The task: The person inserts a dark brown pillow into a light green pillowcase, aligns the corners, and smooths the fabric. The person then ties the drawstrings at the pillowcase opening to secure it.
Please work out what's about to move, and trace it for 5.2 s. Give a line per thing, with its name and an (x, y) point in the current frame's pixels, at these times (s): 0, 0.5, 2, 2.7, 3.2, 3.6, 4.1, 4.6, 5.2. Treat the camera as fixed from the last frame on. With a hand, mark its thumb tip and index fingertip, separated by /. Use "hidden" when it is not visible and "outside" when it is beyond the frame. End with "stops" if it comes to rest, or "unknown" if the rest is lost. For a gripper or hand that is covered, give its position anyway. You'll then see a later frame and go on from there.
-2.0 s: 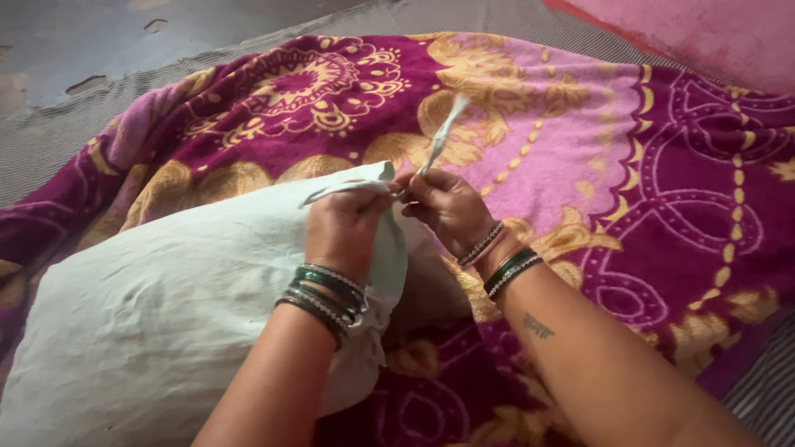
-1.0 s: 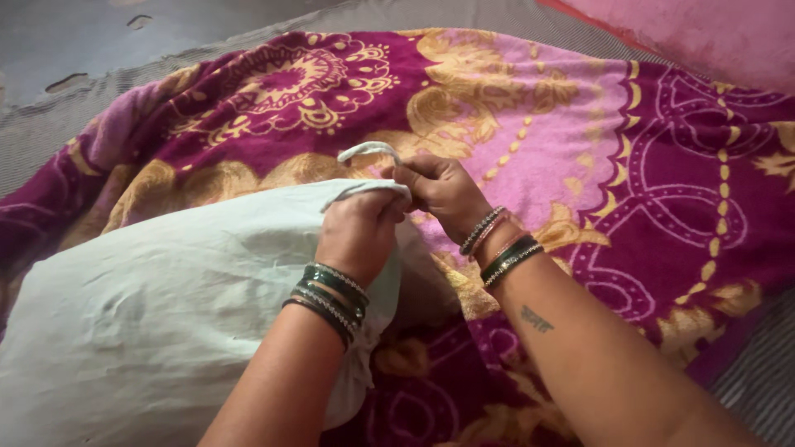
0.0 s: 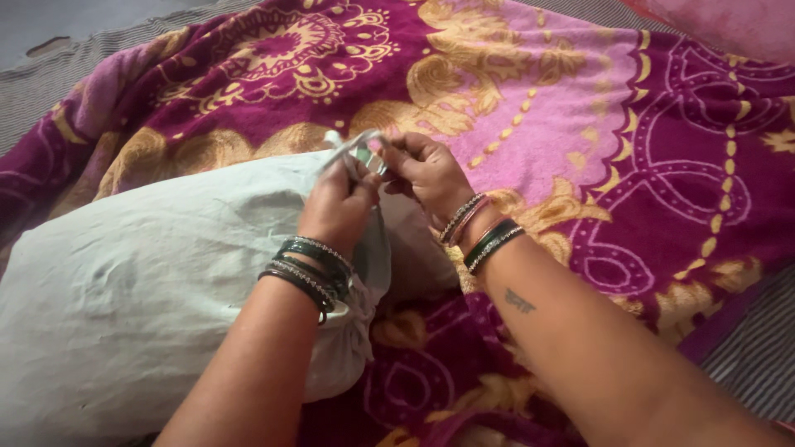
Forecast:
light green drawstring pillowcase with pillow: (180, 292) (176, 291) (172, 291) (172, 295) (174, 297) (174, 299) (157, 305) (160, 300) (162, 299)
left hand: (376, 179)/(365, 180) (370, 185)/(371, 163) (342, 166)/(337, 182) (346, 176)/(342, 196) (342, 181)/(340, 196) (338, 178)/(330, 191) (278, 194)/(268, 212) (296, 192)/(291, 207) (271, 186)/(241, 153)
right hand: (388, 154)/(378, 153) (379, 156)/(371, 156) (365, 173)/(353, 169) (382, 170)/(373, 176) (366, 175)/(358, 177) (396, 136)/(396, 181) (383, 185)/(413, 222) (409, 181)/(413, 211) (393, 204)/(388, 200)

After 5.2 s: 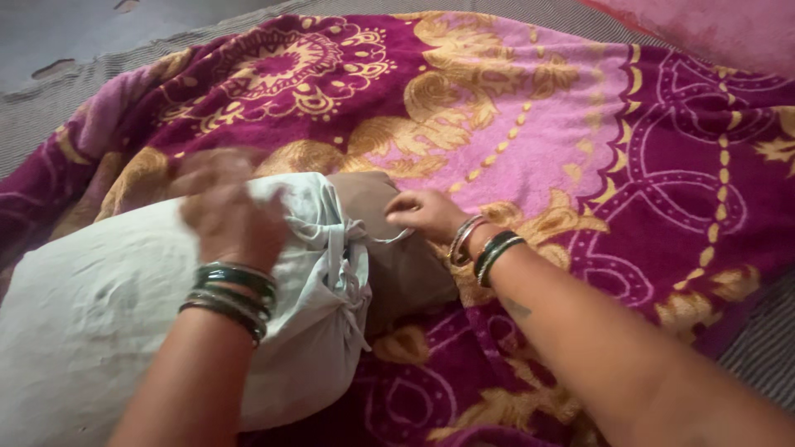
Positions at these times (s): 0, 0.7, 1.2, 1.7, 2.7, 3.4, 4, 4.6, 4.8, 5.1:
left hand: (273, 198)/(245, 167) (314, 226)/(282, 223) (333, 183)/(332, 205) (336, 202)/(338, 197) (341, 206)/(327, 200) (337, 207)/(325, 204) (331, 205)/(325, 194) (331, 201)/(327, 200) (338, 199)/(325, 204) (332, 196)/(316, 206)
right hand: (393, 215)/(388, 211) (383, 211)/(386, 226) (377, 177)/(363, 193) (362, 195)/(348, 195) (351, 199)/(340, 198) (349, 190)/(351, 194) (341, 219)/(338, 204) (344, 236)/(341, 212) (341, 224)/(345, 207) (345, 213)/(349, 204)

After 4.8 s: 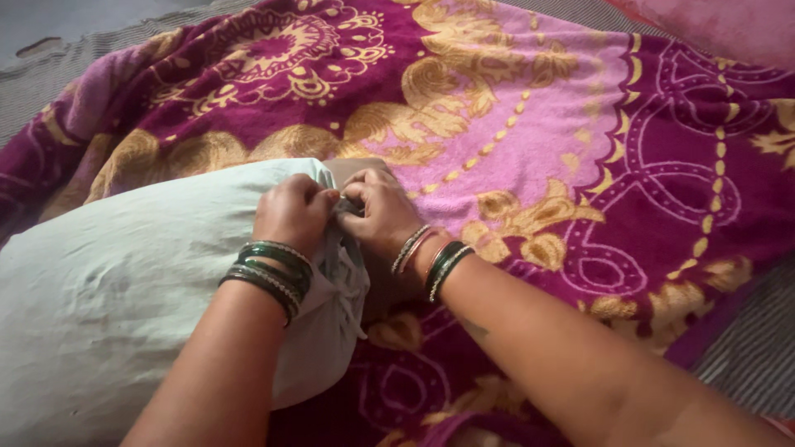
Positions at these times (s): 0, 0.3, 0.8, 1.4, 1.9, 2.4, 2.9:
left hand: (334, 192)/(321, 197) (328, 190)/(312, 199) (317, 191)/(310, 203) (317, 189)/(306, 197) (314, 192)/(304, 200) (315, 192)/(304, 201) (332, 201)/(316, 204)

